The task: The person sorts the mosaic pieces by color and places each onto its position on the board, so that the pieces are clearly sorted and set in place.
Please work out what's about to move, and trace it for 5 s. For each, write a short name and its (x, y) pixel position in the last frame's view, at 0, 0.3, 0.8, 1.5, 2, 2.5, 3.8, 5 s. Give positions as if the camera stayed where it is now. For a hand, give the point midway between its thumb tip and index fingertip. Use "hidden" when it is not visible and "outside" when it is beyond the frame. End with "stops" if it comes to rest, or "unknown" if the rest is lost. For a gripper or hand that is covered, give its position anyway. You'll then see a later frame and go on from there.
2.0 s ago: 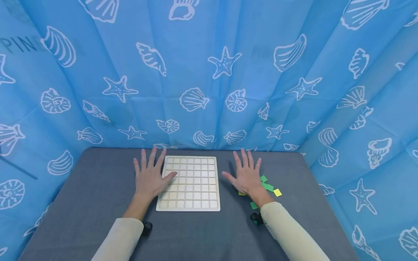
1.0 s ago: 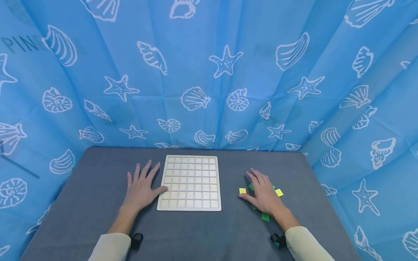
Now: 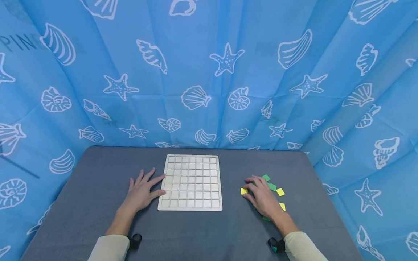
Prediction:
yellow square mosaic tile: (244, 191) (242, 188) (237, 183) (221, 173) (209, 170) (197, 173) (174, 176) (168, 178)
right hand: (247, 192) (246, 189) (241, 185) (224, 174) (212, 171) (200, 174) (177, 177) (171, 178)

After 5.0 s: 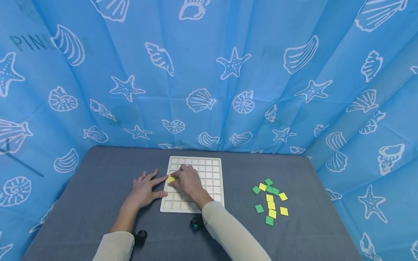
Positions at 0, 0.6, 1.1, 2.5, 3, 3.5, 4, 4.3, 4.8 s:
right hand: (174, 180) (175, 178) (177, 184) (214, 184) (232, 183) (254, 180) (268, 184) (267, 188) (267, 189)

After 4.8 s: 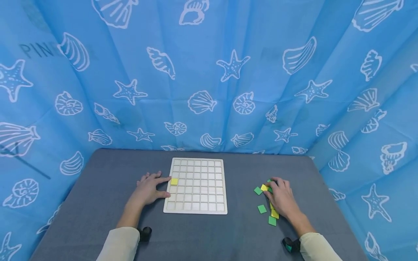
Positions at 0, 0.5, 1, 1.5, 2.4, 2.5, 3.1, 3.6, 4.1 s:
yellow square mosaic tile: (265, 188) (263, 184) (257, 179) (245, 175) (221, 173) (218, 174) (208, 176) (197, 177) (188, 177)
right hand: (269, 189) (268, 185) (262, 181) (250, 177) (225, 175) (222, 175) (212, 177) (201, 178) (191, 178)

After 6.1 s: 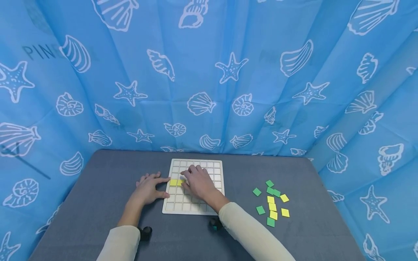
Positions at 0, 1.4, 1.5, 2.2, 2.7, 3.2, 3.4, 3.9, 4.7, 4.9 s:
right hand: (185, 178) (206, 178) (209, 179) (230, 182) (246, 184) (261, 187) (265, 190) (274, 199) stops

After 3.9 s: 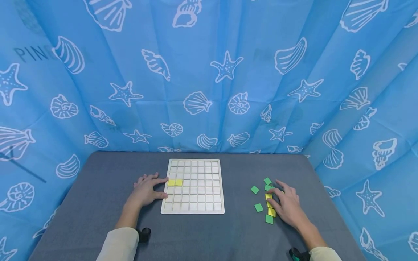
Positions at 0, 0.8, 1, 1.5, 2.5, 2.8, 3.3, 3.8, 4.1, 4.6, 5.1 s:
yellow square mosaic tile: (268, 196) (269, 196) (268, 196) (264, 186) (234, 181) (223, 180) (212, 180) (200, 181) (194, 182) (186, 181) (186, 183)
right hand: (272, 197) (273, 197) (272, 197) (267, 188) (239, 180) (227, 179) (216, 180) (205, 180) (198, 180) (191, 180) (191, 181)

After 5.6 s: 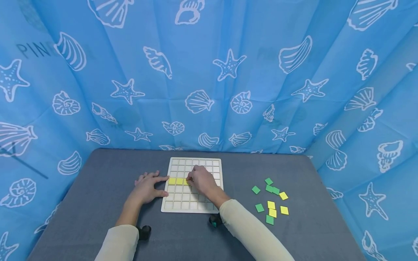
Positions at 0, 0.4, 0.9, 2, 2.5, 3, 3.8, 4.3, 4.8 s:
right hand: (191, 182) (191, 177) (191, 176) (213, 183) unknown

